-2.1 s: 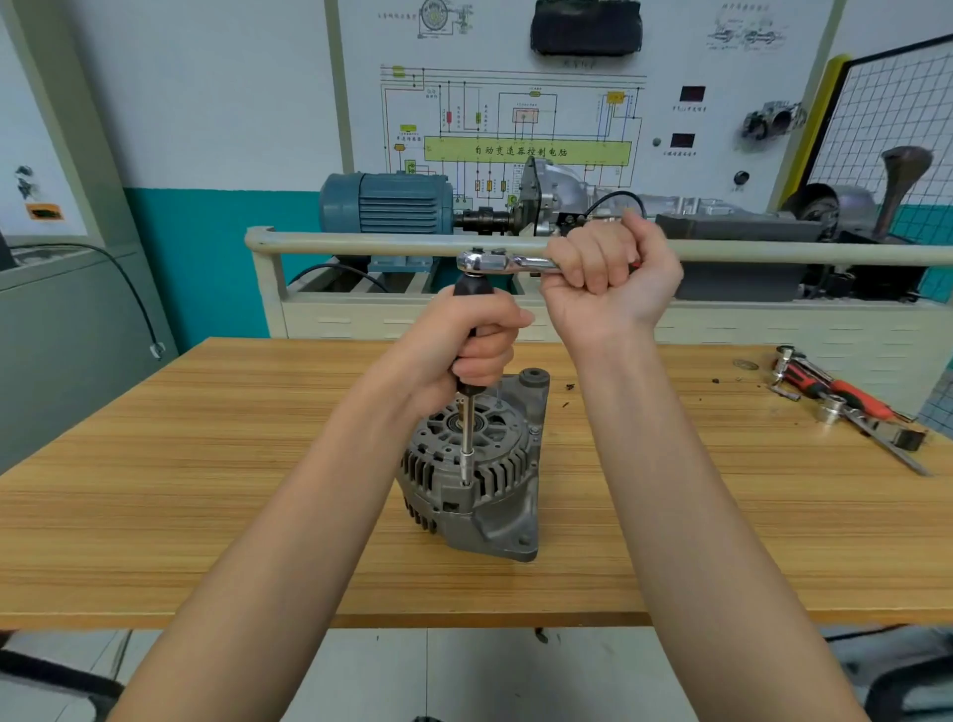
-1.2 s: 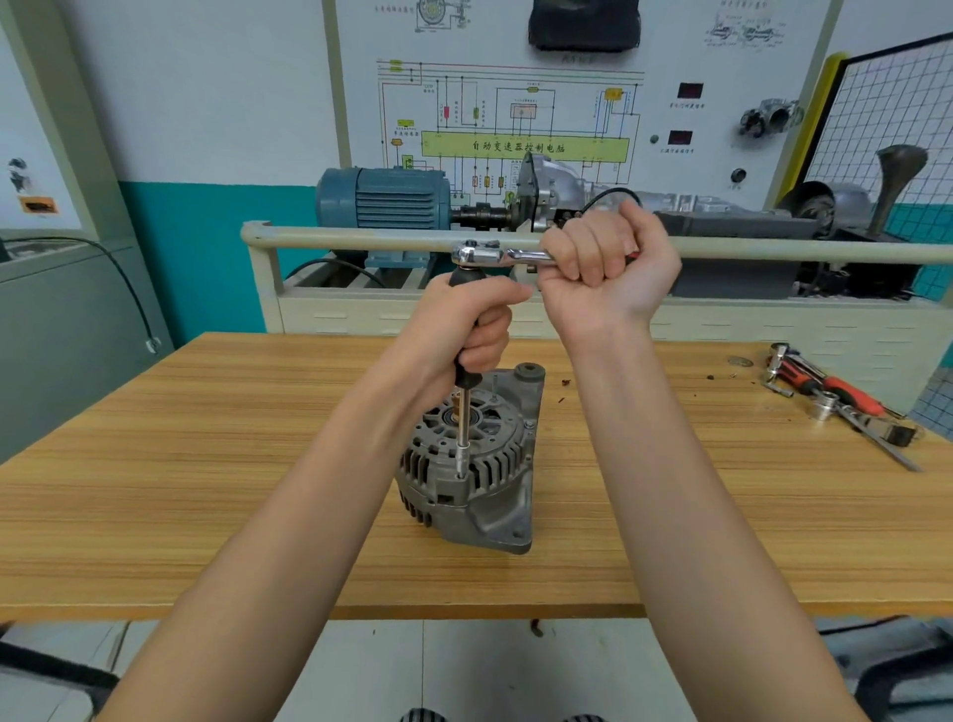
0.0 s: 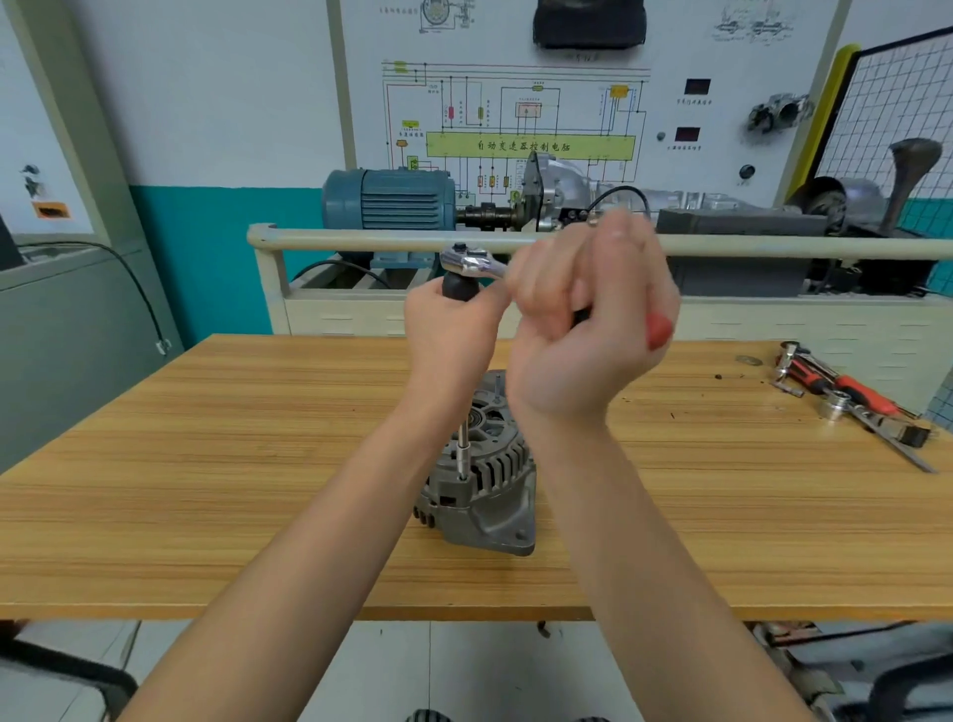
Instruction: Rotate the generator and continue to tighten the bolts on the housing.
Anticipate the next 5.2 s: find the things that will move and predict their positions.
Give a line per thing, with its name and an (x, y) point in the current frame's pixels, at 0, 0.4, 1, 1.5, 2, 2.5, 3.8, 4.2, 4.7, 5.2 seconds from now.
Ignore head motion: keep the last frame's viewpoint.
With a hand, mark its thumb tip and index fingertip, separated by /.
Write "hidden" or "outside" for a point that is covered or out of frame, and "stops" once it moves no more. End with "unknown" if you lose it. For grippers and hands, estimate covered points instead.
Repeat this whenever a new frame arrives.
ratchet wrench with red handle: (536, 284) (532, 260) (537, 280) (536, 255) (540, 272) (540, 256) (535, 278) (532, 253) (533, 286) (533, 254)
left hand: (495, 299)/(483, 309) (527, 318)/(486, 325) (499, 301)/(478, 304) (526, 303)/(470, 323) (502, 305)/(476, 310) (508, 300)/(474, 308) (505, 306)/(482, 314) (523, 297)/(473, 319) (497, 292)/(472, 306) (529, 313)/(470, 330)
right hand: (577, 220)/(579, 297) (604, 194)/(633, 252) (585, 219)/(598, 263) (602, 202)/(627, 250) (598, 199)/(594, 284) (612, 194)/(632, 252) (584, 205)/(595, 285) (595, 202)/(622, 254) (557, 210)/(581, 257) (600, 198)/(625, 251)

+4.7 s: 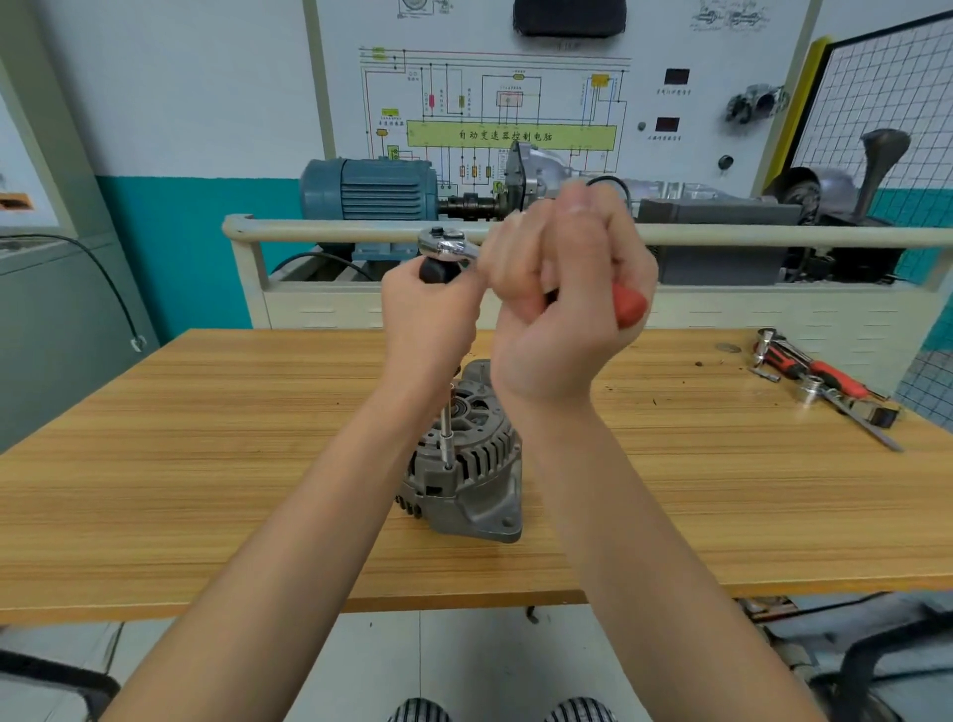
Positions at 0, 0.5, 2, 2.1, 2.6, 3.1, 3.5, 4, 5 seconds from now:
ratchet wrench with red handle: (514, 269) (515, 240) (521, 243) (517, 240) (513, 260) (521, 241) (531, 257) (516, 240) (523, 245)
left hand: (479, 279)/(455, 294) (512, 300)/(452, 317) (501, 285)/(464, 302) (508, 291)/(477, 306) (475, 279)/(455, 290) (508, 282)/(454, 313) (491, 287)/(463, 288) (514, 295)/(464, 312) (515, 292)/(475, 305)
right hand: (537, 192)/(561, 239) (581, 184)/(606, 236) (598, 164)/(609, 254) (594, 172)/(620, 236) (555, 176)/(565, 251) (586, 178)/(615, 236) (585, 180)/(603, 253) (572, 180)/(601, 235) (587, 186)/(613, 242)

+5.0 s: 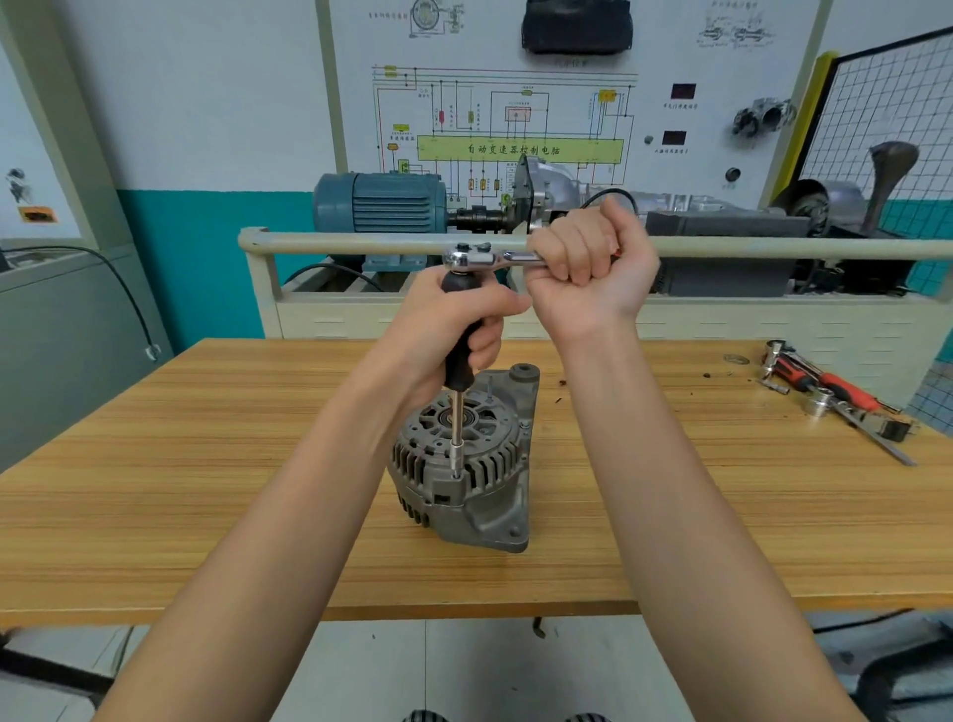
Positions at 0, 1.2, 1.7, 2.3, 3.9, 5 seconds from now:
left hand: (523, 305)/(484, 318) (505, 301)/(458, 315) (498, 303)/(465, 303) (494, 298)/(460, 305) (501, 304)/(471, 307) (503, 302)/(466, 302)
right hand: (593, 203)/(618, 257) (601, 203)/(624, 257) (593, 191)/(591, 273) (606, 195)/(617, 265) (584, 187)/(592, 265) (600, 175)/(602, 257)

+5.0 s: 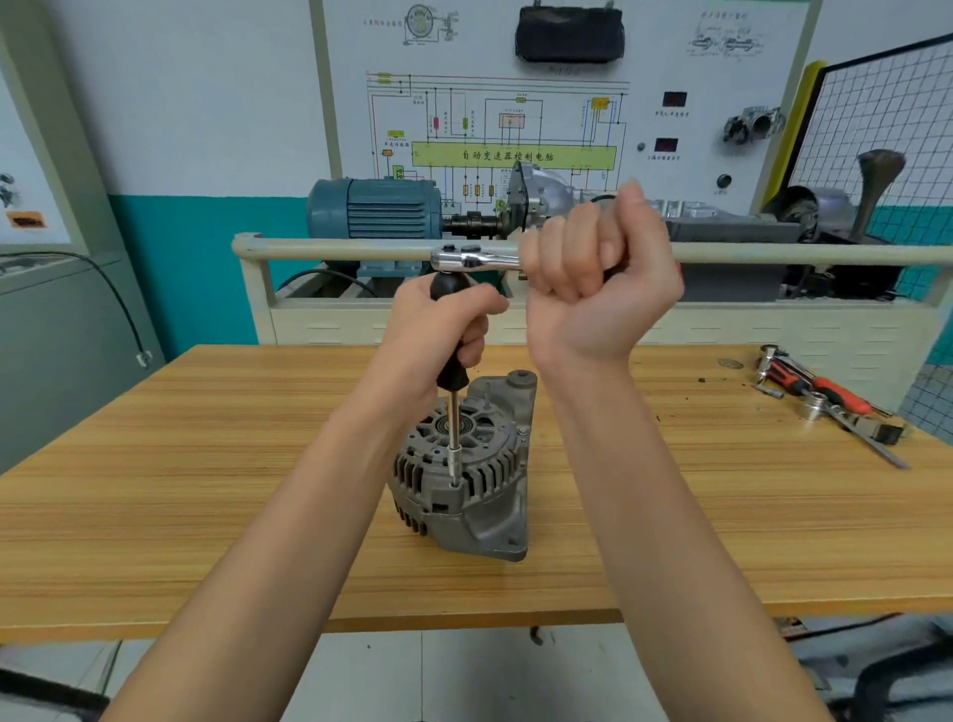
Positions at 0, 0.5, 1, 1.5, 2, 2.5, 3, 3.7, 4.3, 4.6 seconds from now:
ratchet wrench with red handle: (529, 260) (529, 266) (519, 282) (529, 262) (527, 271) (530, 265) (522, 259) (537, 289) (536, 261) (524, 281)
left hand: (502, 310)/(465, 310) (496, 304)/(455, 310) (493, 291)/(477, 307) (507, 309)/(461, 325) (497, 317)/(467, 321) (505, 306)/(458, 321) (504, 312)/(462, 321) (495, 295)/(471, 307) (505, 299)/(470, 305) (490, 292)/(471, 302)
right hand: (599, 184)/(603, 265) (601, 203)/(619, 266) (542, 212)/(550, 258) (595, 208)/(616, 261) (586, 198)/(585, 282) (603, 207)/(623, 264) (598, 183)/(615, 254) (573, 216)/(580, 259) (603, 212)/(625, 259) (546, 205)/(555, 247)

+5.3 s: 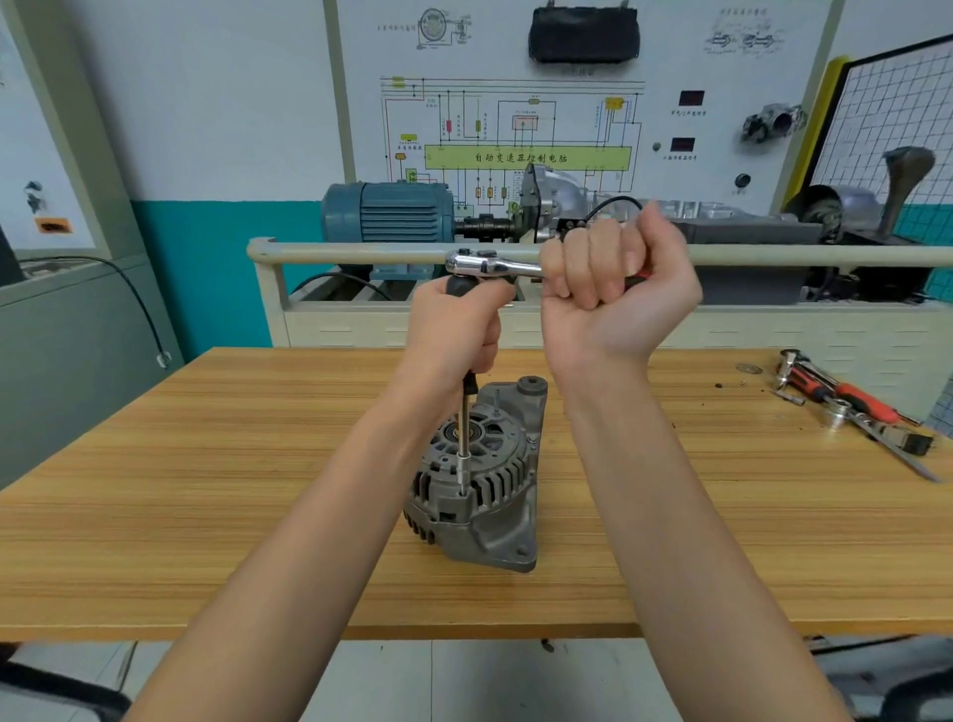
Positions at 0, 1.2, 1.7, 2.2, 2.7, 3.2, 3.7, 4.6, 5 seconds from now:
ratchet wrench with red handle: (543, 271) (538, 294) (541, 266) (530, 288) (541, 266) (533, 276) (543, 267) (540, 266) (540, 281)
left hand: (507, 301)/(476, 307) (502, 307)/(474, 315) (525, 304)/(480, 321) (504, 293)/(483, 317) (514, 300)/(472, 324) (499, 304)/(468, 315) (516, 296)/(478, 318) (519, 303)/(475, 331) (501, 308)/(476, 317)
right hand: (618, 205)/(632, 271) (563, 222)/(574, 272) (609, 221)/(627, 267) (548, 212)/(563, 262) (611, 210)/(635, 264) (577, 195)/(586, 269) (618, 213)/(637, 266) (610, 215)/(633, 267) (588, 215)/(590, 291)

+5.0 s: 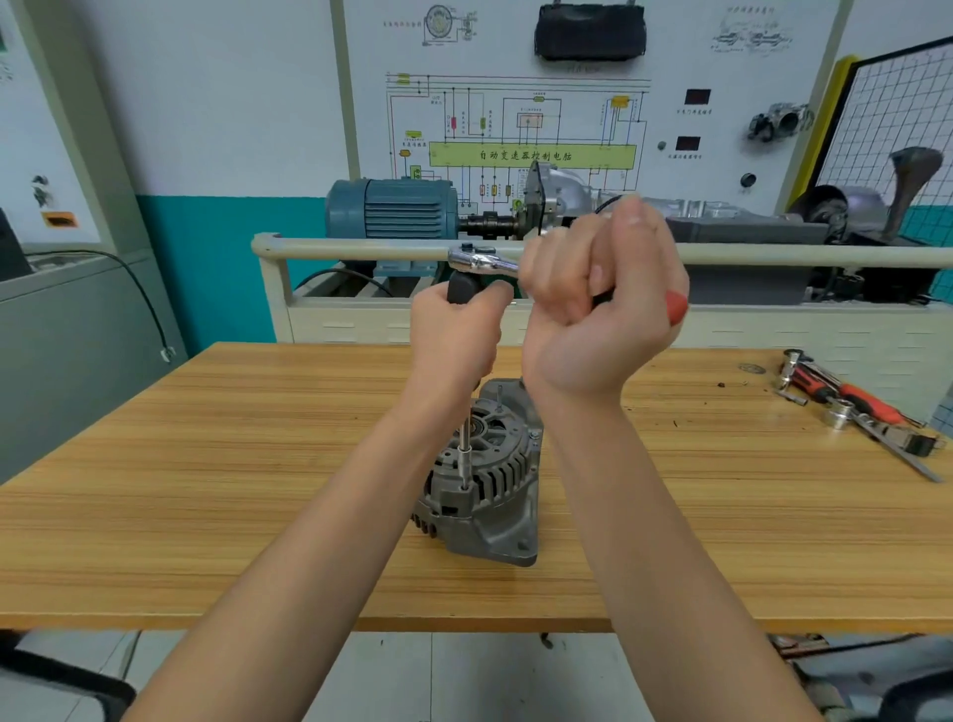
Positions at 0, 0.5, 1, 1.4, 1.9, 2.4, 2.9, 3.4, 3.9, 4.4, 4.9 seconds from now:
ratchet wrench with red handle: (545, 275) (538, 259) (537, 260) (540, 257) (530, 255) (529, 264) (533, 258) (528, 280) (540, 257) (527, 271) (537, 256)
left hand: (505, 304)/(480, 312) (516, 289)/(476, 308) (512, 298)/(479, 308) (509, 299)/(469, 310) (503, 304)/(473, 311) (491, 290)/(467, 297) (523, 298)/(487, 315) (497, 288)/(474, 301) (543, 300)/(483, 320) (499, 296)/(470, 304) (508, 294)/(470, 307)
right hand: (593, 211)/(594, 286) (607, 207)/(628, 257) (599, 178)/(601, 261) (610, 199)/(628, 255) (602, 170)/(608, 252) (600, 189)/(602, 270) (605, 201)/(628, 256) (552, 201)/(569, 245) (600, 209)/(626, 258) (559, 200)/(568, 262) (610, 198)/(627, 254)

